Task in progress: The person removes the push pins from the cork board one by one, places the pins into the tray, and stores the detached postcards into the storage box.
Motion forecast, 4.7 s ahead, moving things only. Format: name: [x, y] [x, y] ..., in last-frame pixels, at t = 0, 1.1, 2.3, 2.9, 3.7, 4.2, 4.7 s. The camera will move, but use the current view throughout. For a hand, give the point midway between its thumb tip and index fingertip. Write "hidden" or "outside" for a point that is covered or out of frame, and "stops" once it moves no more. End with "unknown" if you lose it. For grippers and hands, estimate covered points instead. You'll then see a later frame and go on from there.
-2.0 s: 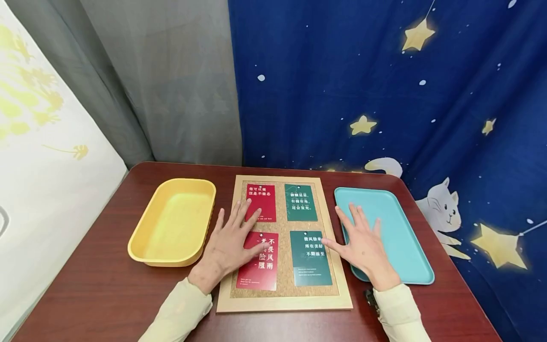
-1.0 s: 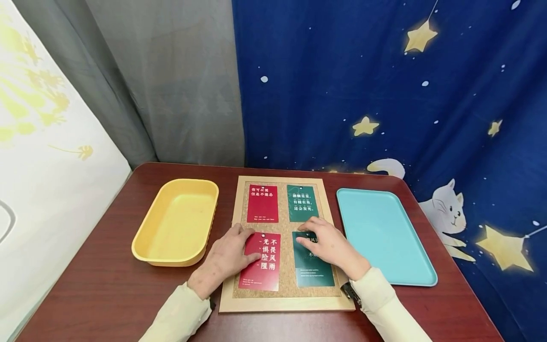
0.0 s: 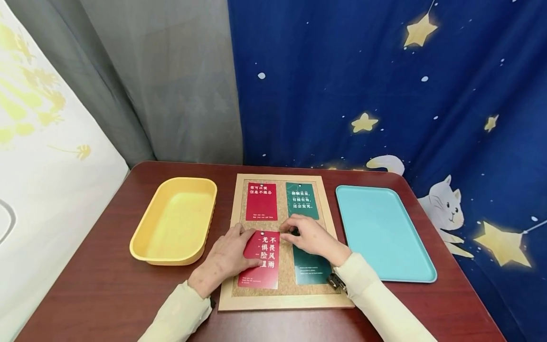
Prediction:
right hand: [275, 235] [260, 235] stops

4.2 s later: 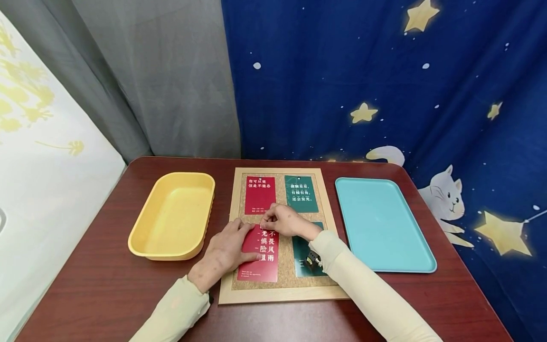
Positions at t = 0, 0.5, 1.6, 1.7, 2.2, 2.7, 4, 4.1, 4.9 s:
small metal push pin: [262, 227] [262, 227] [262, 226] [262, 226] [261, 225] [262, 225] [267, 218] [269, 217] [285, 212]
right hand: [257, 228] [257, 228] [256, 227] [256, 227] [256, 228] [257, 228] [264, 219] [266, 217] [282, 210]

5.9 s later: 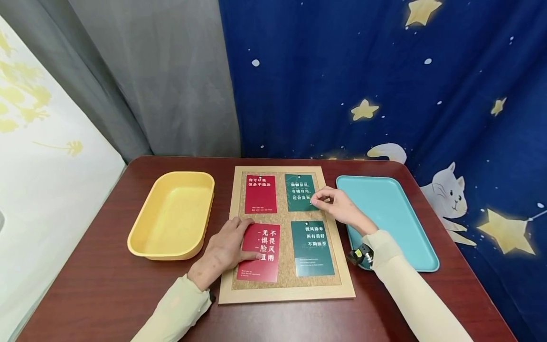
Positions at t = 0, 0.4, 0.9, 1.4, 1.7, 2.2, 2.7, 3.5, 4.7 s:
small metal push pin: [311, 203] [319, 205] [331, 204] [340, 204] [345, 204] stops
right hand: [307, 202] [317, 204] [328, 202] [337, 201] [342, 203] [346, 207] [348, 209] [349, 206] [328, 219]

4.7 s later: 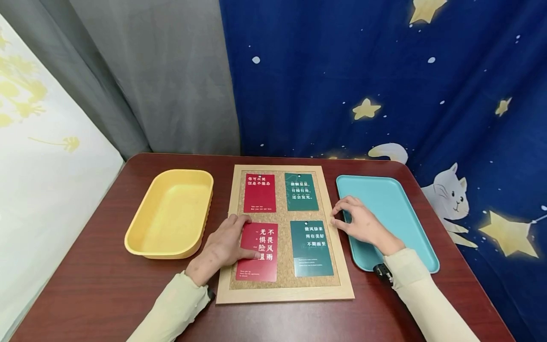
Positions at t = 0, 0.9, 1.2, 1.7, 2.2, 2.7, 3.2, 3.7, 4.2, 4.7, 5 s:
red postcard with large vertical white text: [257, 251] [257, 250] [257, 251] [257, 251] [253, 245] [252, 237] [251, 233] [241, 226] [231, 218] [219, 214] [211, 211]
left hand: [250, 239] [248, 239] [248, 239] [248, 238] [247, 230] [246, 227] [244, 222] [237, 215] [225, 207] [211, 202] [203, 200]

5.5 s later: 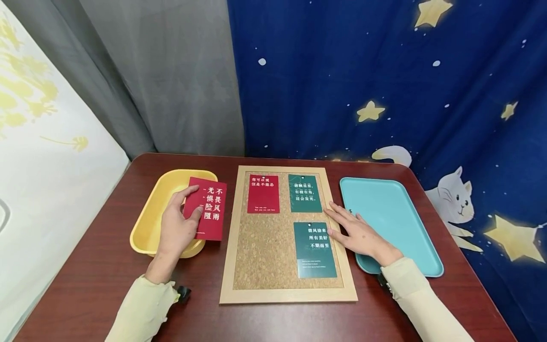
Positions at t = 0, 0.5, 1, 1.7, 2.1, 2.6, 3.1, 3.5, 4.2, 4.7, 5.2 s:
red postcard with large vertical white text: [203, 208] [193, 206] [180, 204] [180, 210] [183, 211] [184, 216] stops
left hand: [195, 197] [182, 193] [168, 191] [171, 198] [174, 205] [174, 213] [174, 215] [175, 218] stops

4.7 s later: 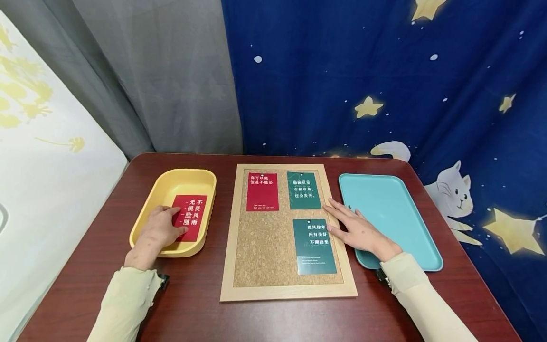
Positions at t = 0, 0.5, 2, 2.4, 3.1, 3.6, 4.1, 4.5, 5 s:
left hand: [176, 221] [176, 221] [204, 201] [220, 207] [252, 223] [261, 229] [280, 239] [291, 246] [298, 253]

